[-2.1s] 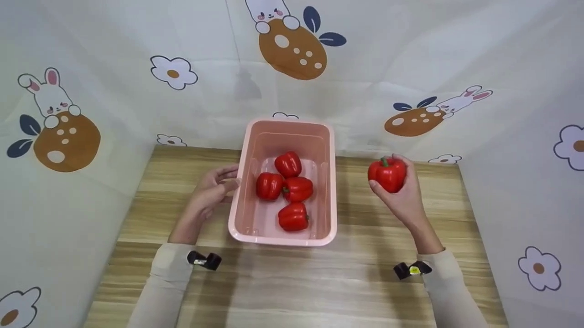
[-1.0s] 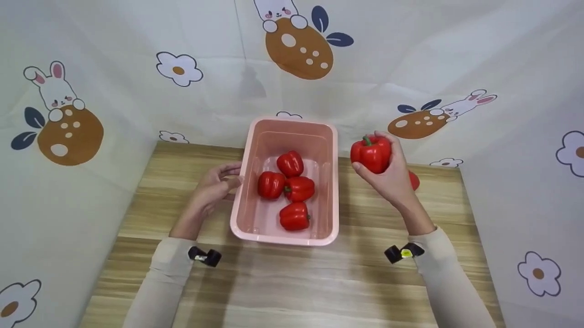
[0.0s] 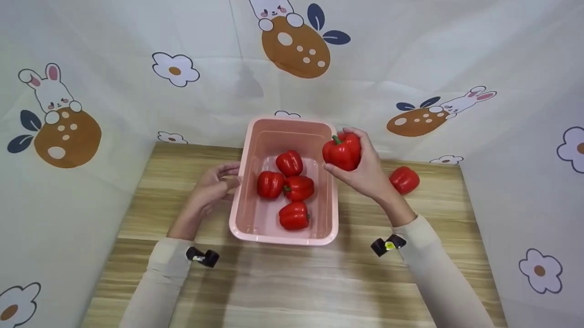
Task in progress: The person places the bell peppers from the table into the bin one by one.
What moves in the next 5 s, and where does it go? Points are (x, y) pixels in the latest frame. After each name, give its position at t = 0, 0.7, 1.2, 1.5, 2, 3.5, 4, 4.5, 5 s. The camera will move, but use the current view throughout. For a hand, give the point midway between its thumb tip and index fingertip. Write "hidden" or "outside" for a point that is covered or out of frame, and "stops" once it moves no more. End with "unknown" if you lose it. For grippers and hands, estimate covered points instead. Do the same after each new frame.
red bell pepper: (342, 151) (322, 156) (308, 163) (298, 172) (278, 209) stops
right hand: (330, 151) (310, 158) (297, 165) (285, 170) (279, 166) (353, 178) (377, 184) (399, 194) (408, 202)

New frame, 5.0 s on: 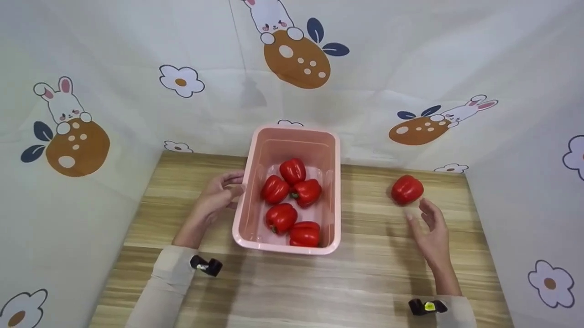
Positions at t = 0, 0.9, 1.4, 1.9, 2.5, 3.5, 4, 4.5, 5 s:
red bell pepper: (407, 190) (407, 190) (406, 186) (406, 185) (403, 182) (399, 190) (396, 179) (381, 171) (374, 165)
right hand: (411, 211) (412, 200) (410, 190) (404, 184) (400, 182) (396, 186) (393, 176) (377, 168) (368, 162)

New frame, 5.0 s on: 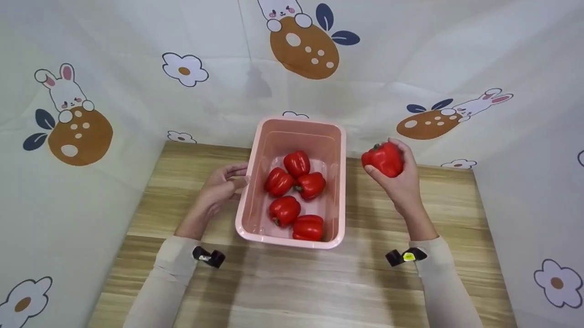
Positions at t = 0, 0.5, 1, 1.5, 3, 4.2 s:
red bell pepper: (382, 159) (368, 153) (352, 150) (345, 149) (311, 159) (317, 165)
right hand: (374, 156) (357, 150) (340, 148) (331, 148) (298, 163) unknown

